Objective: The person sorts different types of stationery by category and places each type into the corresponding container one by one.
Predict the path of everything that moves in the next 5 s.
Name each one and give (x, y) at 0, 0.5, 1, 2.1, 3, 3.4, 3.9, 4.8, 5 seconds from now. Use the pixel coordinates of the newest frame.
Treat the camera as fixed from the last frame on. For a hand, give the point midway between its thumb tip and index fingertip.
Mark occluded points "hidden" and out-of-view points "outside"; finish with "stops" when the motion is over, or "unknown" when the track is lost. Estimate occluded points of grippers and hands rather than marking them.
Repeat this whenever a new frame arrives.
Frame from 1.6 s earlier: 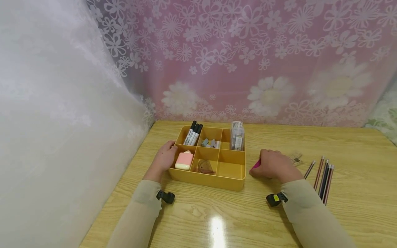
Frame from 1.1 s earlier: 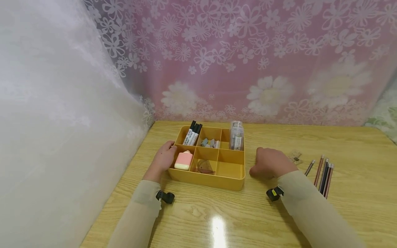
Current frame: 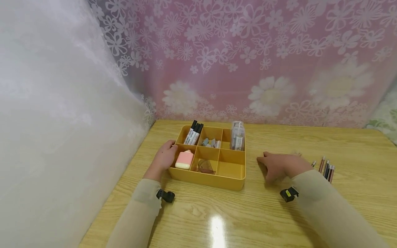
dark red set square: (263, 167) (266, 160) (264, 156) (217, 146) (209, 157) stops
small clear set square: (297, 157) (297, 157) (297, 157) (297, 157) (297, 157) (297, 157) (297, 157) (283, 171) (283, 171)
right hand: (265, 169) (268, 173) (275, 159) (229, 137) (231, 141) (251, 143) (277, 142) (290, 156) (289, 157)

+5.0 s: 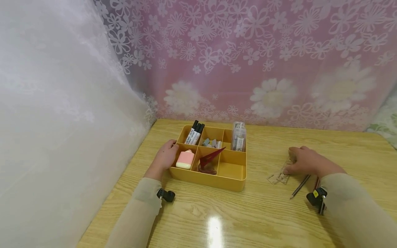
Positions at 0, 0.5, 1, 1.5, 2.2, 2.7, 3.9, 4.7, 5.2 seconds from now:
small clear set square: (283, 173) (284, 172) (289, 162) (278, 157) (235, 150) (211, 159) (212, 175) (211, 163) (210, 162)
right hand: (290, 159) (289, 155) (290, 146) (280, 136) (244, 127) (218, 137) (210, 184) (214, 160) (218, 158)

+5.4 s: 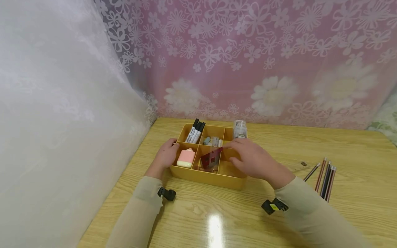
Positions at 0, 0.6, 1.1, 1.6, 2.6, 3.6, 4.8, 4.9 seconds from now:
long clear set square: (297, 167) (297, 167) (279, 171) (279, 171) (271, 152) (229, 144) (209, 147) (209, 147)
right hand: (230, 153) (272, 161) (284, 170) (286, 169) (276, 152) (239, 139) (232, 141) (237, 142)

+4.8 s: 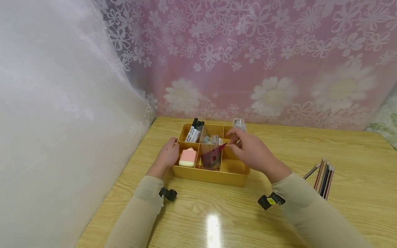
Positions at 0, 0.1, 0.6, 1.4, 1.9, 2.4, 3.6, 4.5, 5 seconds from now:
black striped pencil: (311, 172) (311, 172) (311, 172) (307, 185) (301, 183) (286, 172) (253, 150) (240, 157) (240, 157)
right hand: (231, 141) (237, 142) (278, 148) (306, 172) (294, 170) (280, 155) (260, 134) (298, 150) (315, 161)

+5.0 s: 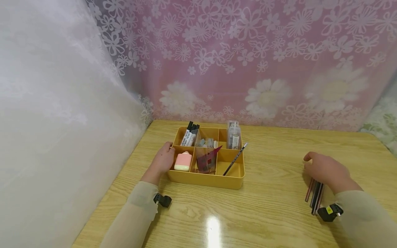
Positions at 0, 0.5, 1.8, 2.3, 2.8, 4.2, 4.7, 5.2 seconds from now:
red pencil: (310, 189) hidden (281, 165) (256, 148) (236, 158) stops
dark blue pencil: (315, 194) (315, 194) (315, 194) (315, 194) (315, 194) hidden hidden (316, 179)

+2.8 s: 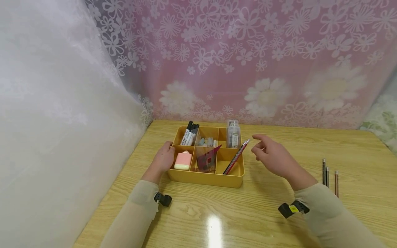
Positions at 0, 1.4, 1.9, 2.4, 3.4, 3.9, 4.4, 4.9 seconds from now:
dark blue pencil: (324, 173) hidden hidden (315, 177) (260, 147) (239, 158) stops

